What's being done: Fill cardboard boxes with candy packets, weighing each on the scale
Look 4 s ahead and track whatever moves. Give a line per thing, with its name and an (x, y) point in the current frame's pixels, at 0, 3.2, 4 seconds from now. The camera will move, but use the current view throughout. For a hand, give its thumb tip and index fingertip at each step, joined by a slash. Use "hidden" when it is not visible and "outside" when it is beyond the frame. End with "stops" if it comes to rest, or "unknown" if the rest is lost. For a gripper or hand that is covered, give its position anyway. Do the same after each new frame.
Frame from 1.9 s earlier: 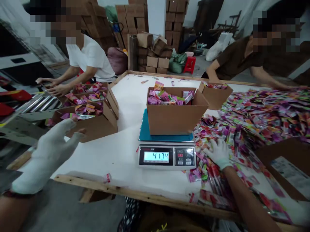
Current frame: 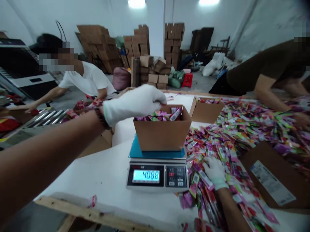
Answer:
left hand: (159, 105)/(165, 104) (77, 157)/(77, 145) (137, 106)/(136, 96)
right hand: (205, 162)/(204, 160) (206, 171)/(212, 162) (208, 166)/(209, 160)

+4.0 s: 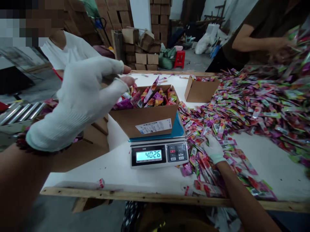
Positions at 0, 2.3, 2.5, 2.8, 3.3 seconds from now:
cardboard candy box with white label: (146, 113) (71, 119) stops
plain cardboard box of candy: (201, 89) (161, 107) (162, 108) (166, 105) (166, 105)
left hand: (129, 79)/(125, 69) (49, 125)/(54, 124) unknown
right hand: (203, 141)/(203, 136) (161, 110)/(158, 104) (177, 101)/(178, 84) (209, 133)/(221, 126) (223, 119)/(222, 120)

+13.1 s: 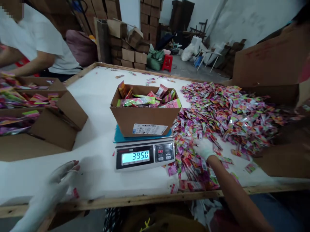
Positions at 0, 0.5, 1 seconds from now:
left hand: (75, 169)/(76, 164) (81, 174)/(83, 168) (54, 141)/(52, 134)
right hand: (194, 143)/(196, 146) (170, 83)/(167, 80) (192, 142)/(193, 141)

